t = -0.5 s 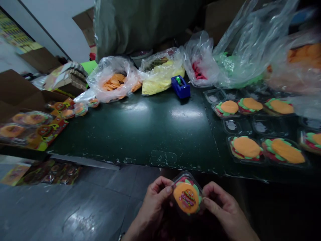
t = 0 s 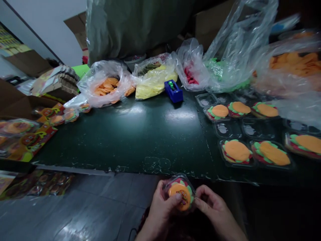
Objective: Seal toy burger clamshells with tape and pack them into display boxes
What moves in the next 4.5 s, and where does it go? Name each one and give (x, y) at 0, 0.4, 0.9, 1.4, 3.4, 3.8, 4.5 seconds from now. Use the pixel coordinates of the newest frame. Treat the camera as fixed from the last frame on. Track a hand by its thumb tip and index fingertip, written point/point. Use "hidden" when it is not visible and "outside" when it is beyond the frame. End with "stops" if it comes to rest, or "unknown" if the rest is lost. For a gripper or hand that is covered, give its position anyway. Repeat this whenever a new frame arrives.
toy burger in clear clamshell: (180, 194) (178, 192) (175, 192) (170, 197) (203, 213) (193, 229) (211, 236)
left hand: (182, 193)/(174, 184) (181, 193)/(174, 183) (177, 196)/(173, 182) (169, 200)/(164, 186) (184, 197)/(182, 192) (186, 209)/(185, 206) (200, 223)/(194, 211)
right hand: (195, 198)/(197, 203) (182, 175)/(174, 183) (175, 172)/(172, 182) (186, 199)/(184, 199) unknown

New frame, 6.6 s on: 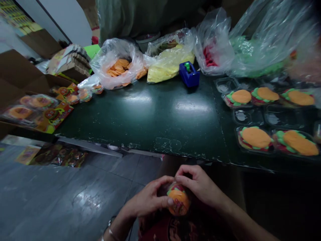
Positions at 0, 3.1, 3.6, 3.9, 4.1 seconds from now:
toy burger in clear clamshell: (178, 199) hidden hidden (134, 117) (132, 119)
strip of clear tape: hidden hidden (192, 76) (190, 82) (185, 87)
right hand: (176, 176)/(178, 183) (191, 60)/(194, 59) (190, 71)/(193, 72) (186, 77)/(189, 76) (181, 77)/(183, 77)

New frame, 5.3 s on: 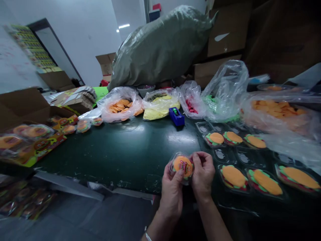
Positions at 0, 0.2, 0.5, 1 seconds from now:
toy burger in clear clamshell: (182, 167) (182, 166) (182, 195) (184, 210)
strip of clear tape: (193, 158) (195, 160) (206, 188) (201, 200)
left hand: (185, 170)/(179, 161) (183, 165)/(180, 158) (184, 198)/(182, 187) (188, 218)/(189, 203)
right hand: (194, 153)/(196, 155) (199, 159)/(199, 160) (208, 186)/(211, 195) (204, 209)/(210, 213)

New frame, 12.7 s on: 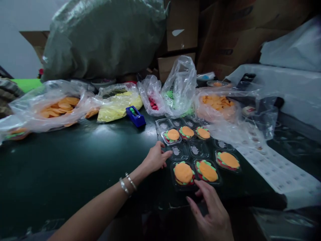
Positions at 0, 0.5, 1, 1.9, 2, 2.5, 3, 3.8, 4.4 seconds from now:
toy burger in clear clamshell: (184, 173) (151, 189) (127, 194) (127, 194) (127, 194) (131, 193) (130, 193) (130, 196) (127, 199)
left hand: (171, 154)/(166, 149) (144, 172)/(145, 163) (124, 173)/(125, 170) (119, 173)/(123, 162) (118, 181)/(124, 167) (124, 211)/(129, 198) (125, 208)/(129, 180) (124, 182)/(126, 183) (124, 185)/(125, 187)
right hand: (192, 196)/(194, 182) (162, 207)/(156, 203) (129, 200)/(129, 179) (133, 207)/(138, 183) (133, 205)/(141, 178) (137, 207)/(133, 177) (140, 202)/(131, 177) (135, 204)/(135, 181) (133, 204)/(130, 184)

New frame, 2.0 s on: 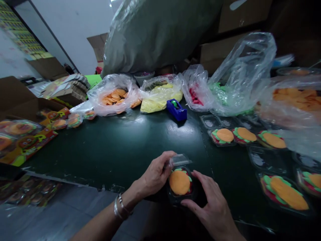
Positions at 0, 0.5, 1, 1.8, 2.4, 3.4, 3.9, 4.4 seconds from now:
toy burger in clear clamshell: (180, 182) (182, 182) (181, 182) (182, 185) (183, 188) outside outside outside
left hand: (171, 167)/(176, 156) (177, 197)/(183, 187) (178, 195)/(180, 169) (178, 171)/(177, 172) (182, 174)/(179, 175) outside outside outside
right hand: (184, 195)/(194, 172) (187, 198)/(184, 167) (188, 194)/(181, 167) (185, 194)/(187, 173) (185, 194)/(187, 174) outside outside outside

